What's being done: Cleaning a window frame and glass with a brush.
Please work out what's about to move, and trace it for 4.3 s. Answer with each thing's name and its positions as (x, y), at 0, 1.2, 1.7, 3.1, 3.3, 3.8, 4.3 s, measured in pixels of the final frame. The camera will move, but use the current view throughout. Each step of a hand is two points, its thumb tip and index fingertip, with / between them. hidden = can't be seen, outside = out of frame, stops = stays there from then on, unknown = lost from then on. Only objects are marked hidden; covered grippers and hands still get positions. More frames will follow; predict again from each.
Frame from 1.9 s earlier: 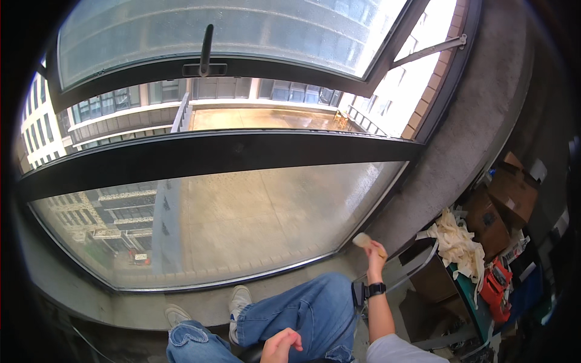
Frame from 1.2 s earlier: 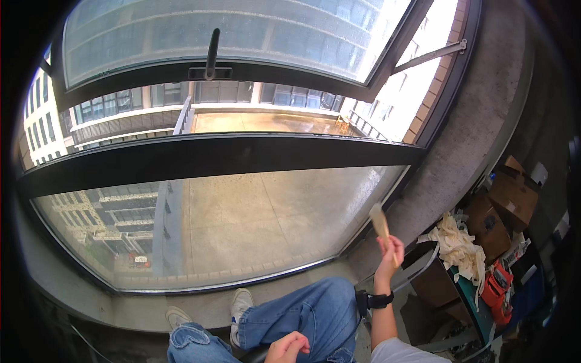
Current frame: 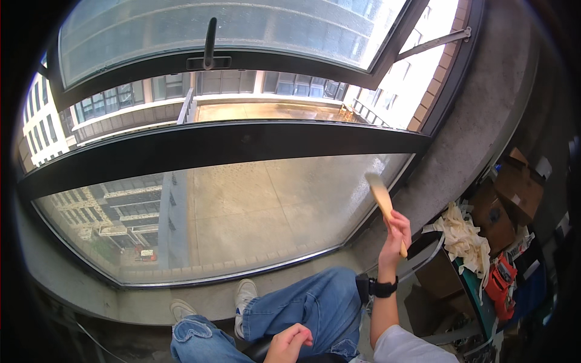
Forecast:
flat wooden-handled brush: (386, 207) (344, 226) (335, 222) (270, 239) (262, 228) (234, 243) (287, 239)
right hand: (392, 226)/(387, 222) (351, 236)/(348, 236) (341, 238)/(339, 237) (282, 266)/(284, 263) (265, 259)/(261, 253) (243, 267)/(235, 261) (287, 260)/(284, 257)

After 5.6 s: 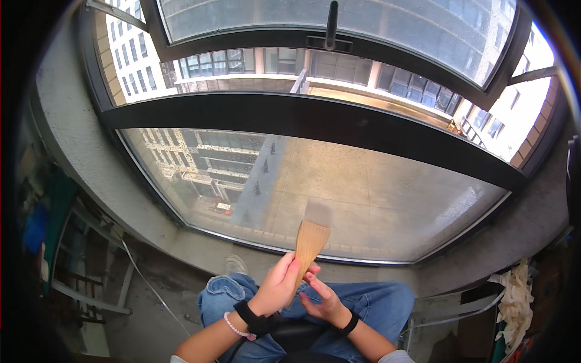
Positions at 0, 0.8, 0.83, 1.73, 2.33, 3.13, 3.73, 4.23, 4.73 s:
flat wooden-handled brush: (309, 247) (261, 199) (265, 205) (215, 204) (263, 206) (294, 213) (249, 205) (273, 202) (270, 206)
left hand: (297, 258)/(309, 256) (263, 224)/(260, 194) (266, 227)/(262, 198) (235, 227)/(213, 202) (265, 219)/(248, 217) (293, 230)/(276, 227) (253, 218)/(239, 219) (275, 227)/(260, 224) (268, 225)/(254, 224)
right hand: (298, 295)/(309, 279) (309, 275)/(307, 268) (309, 275)/(306, 268) (223, 327)/(230, 281) (317, 279)/(316, 273) (315, 281)/(314, 278) stops

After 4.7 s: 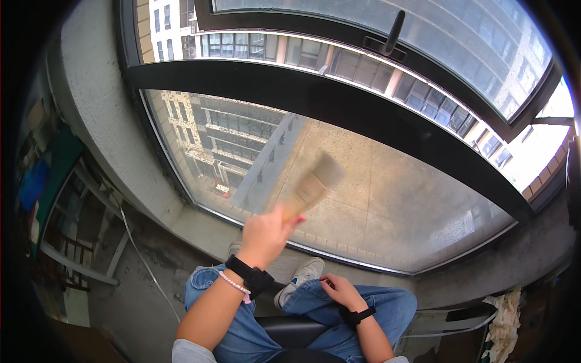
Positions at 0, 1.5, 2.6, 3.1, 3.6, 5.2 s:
flat wooden-handled brush: (303, 197) (272, 202) (214, 172) (206, 173) (266, 186) (220, 197)
left hand: (299, 217)/(281, 214) (273, 216)/(259, 211) (207, 182)/(193, 199) (225, 176)/(218, 193) (264, 200)/(245, 195) (231, 204)/(213, 215)

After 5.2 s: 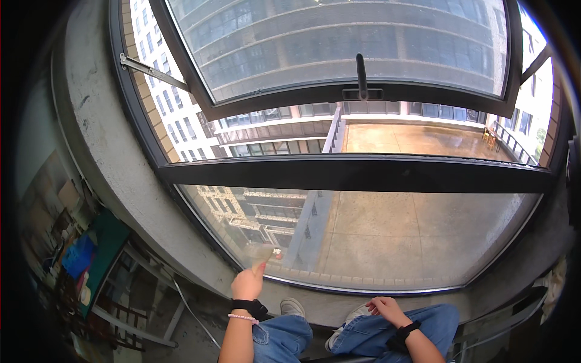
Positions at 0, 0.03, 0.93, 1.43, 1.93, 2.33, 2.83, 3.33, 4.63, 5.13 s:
flat wooden-handled brush: (263, 262) (257, 261) (259, 279) (250, 247) (240, 248) (259, 234) (263, 255) (281, 276) (279, 240) (288, 255)
left hand: (273, 266)/(260, 278) (270, 263)/(258, 276) (264, 274)/(251, 281) (253, 251)/(249, 258) (245, 254)/(239, 258) (260, 252)/(252, 237) (263, 258)/(254, 271) (278, 272)/(267, 282) (285, 256)/(274, 262) (288, 266)/(278, 268)
right hand: (373, 298)/(366, 304) (374, 298)/(367, 304) (371, 301)/(366, 306) (372, 301)/(367, 306) (370, 304)/(366, 307) (369, 306)/(367, 308) (367, 308)/(367, 309) (365, 310)/(366, 310) stops

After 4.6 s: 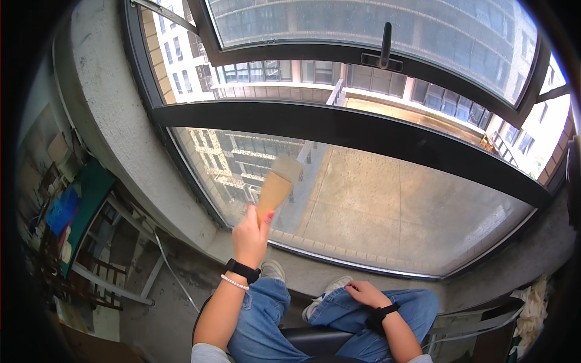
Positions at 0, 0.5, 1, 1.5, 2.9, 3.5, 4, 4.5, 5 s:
flat wooden-handled brush: (271, 196) (278, 213) (283, 202) (289, 247) (285, 214) (265, 200) (273, 231) (241, 202) (238, 206)
left hand: (277, 213)/(263, 219) (277, 225)/(265, 227) (283, 216)/(271, 218) (291, 250)/(276, 247) (281, 224)/(268, 230) (267, 212)/(256, 217) (272, 235)/(258, 246) (243, 206)/(234, 220) (241, 215)/(233, 227)

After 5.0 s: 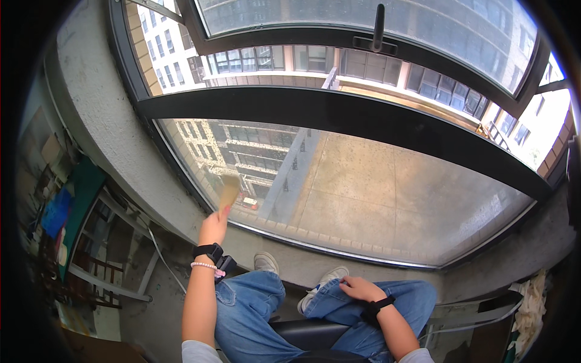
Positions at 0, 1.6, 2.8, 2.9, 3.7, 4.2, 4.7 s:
flat wooden-handled brush: (227, 198) (215, 198) (194, 176) (198, 183) (197, 205) (197, 177) (229, 213)
left hand: (230, 207)/(223, 219) (207, 201)/(211, 213) (195, 191)/(186, 182) (200, 200)/(193, 195) (194, 208)/(193, 214) (196, 193)/(196, 198) (228, 213)/(227, 229)

